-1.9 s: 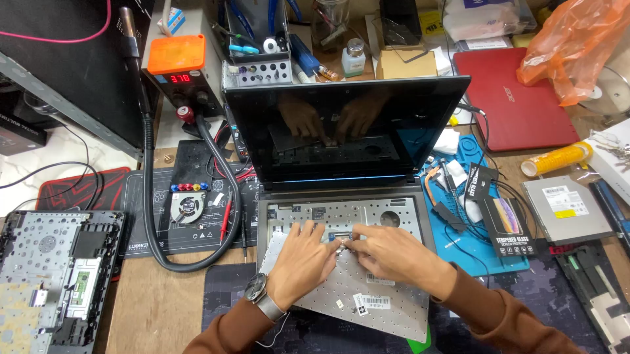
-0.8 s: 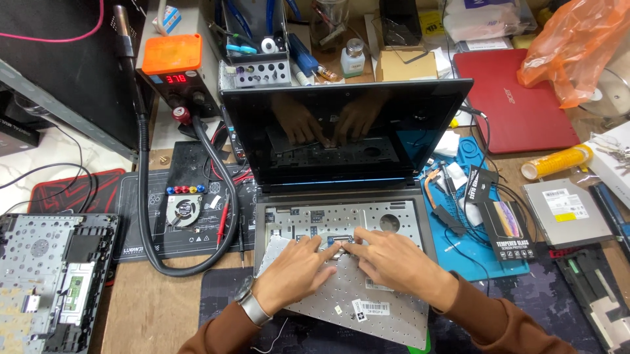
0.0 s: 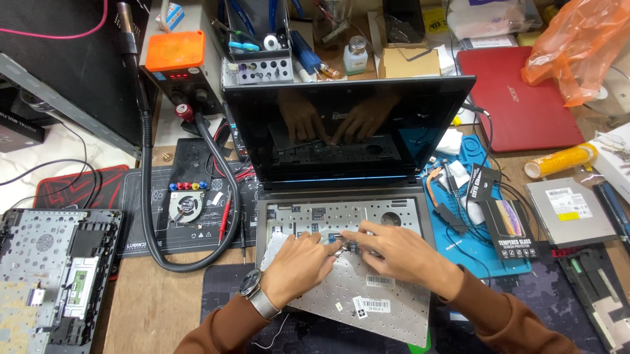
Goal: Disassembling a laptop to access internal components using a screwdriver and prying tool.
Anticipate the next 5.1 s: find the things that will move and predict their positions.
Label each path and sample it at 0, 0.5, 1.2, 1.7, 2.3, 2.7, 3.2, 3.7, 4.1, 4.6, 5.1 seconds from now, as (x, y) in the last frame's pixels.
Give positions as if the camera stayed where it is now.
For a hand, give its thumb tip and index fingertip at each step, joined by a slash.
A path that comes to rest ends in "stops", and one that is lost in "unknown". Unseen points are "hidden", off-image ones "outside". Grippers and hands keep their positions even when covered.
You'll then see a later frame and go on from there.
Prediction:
laptop keyboard with black keys and silver back: (346, 289) (347, 290) (347, 290) (345, 290) (344, 287) (347, 284) (347, 278) (347, 281) (348, 276) (339, 238) (341, 222)
left hand: (334, 259)/(339, 241) (329, 255)/(341, 241) (329, 253)/(341, 240) (335, 257)/(336, 247) (334, 258)/(336, 246) (339, 267)/(335, 247) (335, 292)/(329, 252) (345, 280)/(342, 246) (346, 285)/(342, 250) (290, 246)/(295, 234) (287, 216)/(284, 203)
right hand: (365, 251)/(342, 231) (362, 252)/(345, 236) (362, 253)/(344, 236) (346, 297)/(342, 237) (351, 347)/(341, 256) (372, 331)/(345, 258) (383, 320)/(361, 272) (383, 321)/(362, 282) (384, 313)/(361, 272) (380, 233)/(379, 225) (376, 209)/(383, 187)

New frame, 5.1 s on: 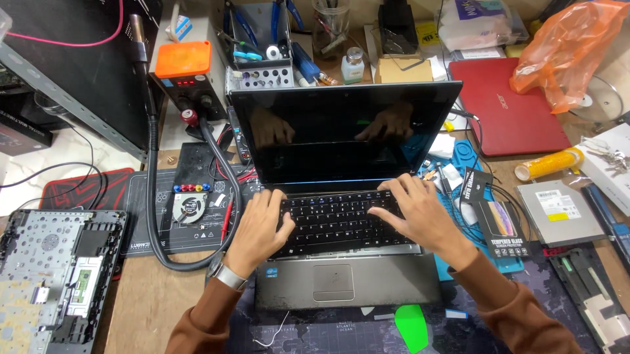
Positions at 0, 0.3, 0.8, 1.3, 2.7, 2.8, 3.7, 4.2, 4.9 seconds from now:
left hand: (288, 216)/(285, 203) (288, 212)/(286, 197) (298, 220)/(290, 200) (294, 224)/(286, 201) (283, 237)/(283, 227) (283, 237)/(283, 228) (306, 228)/(298, 222) (363, 216)/(366, 196) (366, 216)/(363, 201)
right hand: (374, 209)/(381, 189) (370, 210)/(379, 190) (359, 233)/(371, 196) (360, 239)/(374, 196) (356, 241)/(371, 198) (356, 240)/(371, 199) (359, 237)/(369, 197) (363, 234)/(372, 199) (381, 251)/(396, 215)

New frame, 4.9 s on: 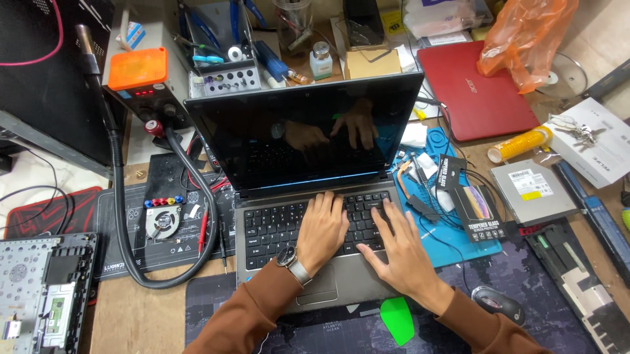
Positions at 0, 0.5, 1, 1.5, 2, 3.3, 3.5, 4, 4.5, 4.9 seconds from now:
left hand: (344, 213)/(340, 199) (347, 214)/(341, 196) (347, 216)/(341, 195) (348, 215)/(341, 195) (346, 220)/(345, 198) (318, 252)/(321, 218) (315, 251)/(314, 216) (312, 251)/(311, 216) (299, 242)/(285, 210) (297, 241)/(284, 211)
right hand: (360, 247)/(372, 210) (359, 245)/(365, 204) (357, 241)/(361, 201) (357, 241)/(364, 200) (356, 234)/(357, 201) (338, 240)/(342, 201) (330, 247)/(328, 209) (335, 258)/(328, 217) (306, 248)/(301, 215) (302, 245)/(290, 214)

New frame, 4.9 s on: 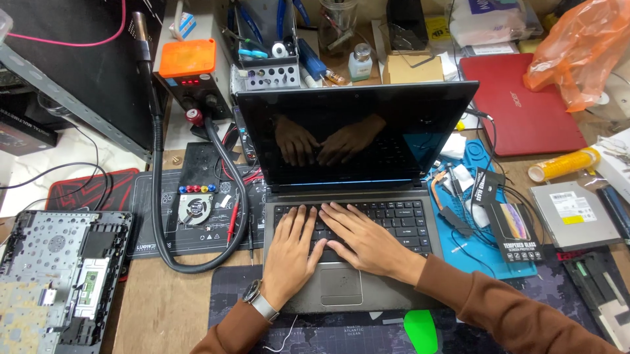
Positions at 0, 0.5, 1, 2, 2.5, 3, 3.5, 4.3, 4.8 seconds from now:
left hand: (325, 240)/(314, 209) (323, 240)/(314, 209) (310, 239)/(309, 211) (359, 252)/(363, 218) (384, 243)/(392, 211) (368, 239)/(381, 213) (346, 237)/(358, 212) (346, 236)/(358, 212) (345, 234)/(351, 211)
right hand: (329, 245)/(320, 213) (328, 244)/(318, 212) (327, 246)/(318, 213) (367, 252)/(368, 210) (389, 247)/(396, 209) (396, 231)/(391, 209) (379, 142)/(377, 111) (351, 133)/(373, 82) (347, 145)/(375, 95)

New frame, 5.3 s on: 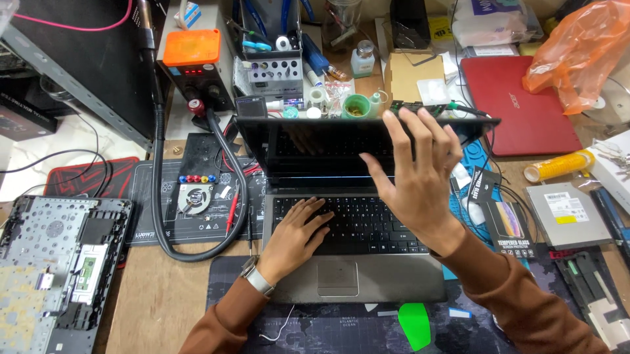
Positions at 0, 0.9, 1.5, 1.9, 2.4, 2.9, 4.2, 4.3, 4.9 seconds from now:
dark grey Acer laptop: (352, 197) (354, 237) (351, 239) (355, 233) (358, 177) (369, 153) (358, 145) stops
left hand: (328, 228)/(333, 213) (347, 317)/(349, 271) (327, 293)/(334, 285) (323, 294)/(336, 274) (341, 183)/(323, 162) (292, 148)/(268, 121) (267, 157)/(261, 133) stops
right hand: (364, 153)/(388, 113) (372, 304)/(377, 297) (362, 309)/(364, 287) (369, 294)/(366, 276) (420, 180)/(463, 139) (500, 141)/(475, 118) (475, 133)/(461, 119) (466, 136)/(459, 121) (466, 137)/(457, 125)

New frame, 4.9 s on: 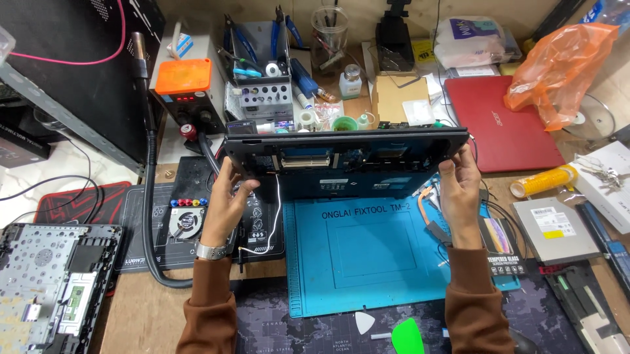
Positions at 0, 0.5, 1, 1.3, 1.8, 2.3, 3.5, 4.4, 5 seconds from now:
dark grey Acer laptop: (345, 164) (346, 168) (345, 183) (343, 206) (343, 252) stops
left hand: (256, 180)/(250, 159) (258, 180)/(249, 161) (253, 193)/(241, 167) (250, 195)/(239, 179) (267, 232)/(253, 214) (269, 237)/(257, 216) (300, 231)/(281, 203) (423, 206)/(423, 198) (420, 205)/(421, 198)
right hand: (448, 158)/(440, 145) (448, 160)/(439, 150) (456, 159)/(452, 148) (444, 159)/(446, 149) (417, 198)/(422, 194) (405, 203)/(417, 200) (399, 205)/(415, 195) (448, 196)/(441, 189) (436, 192)/(439, 183)

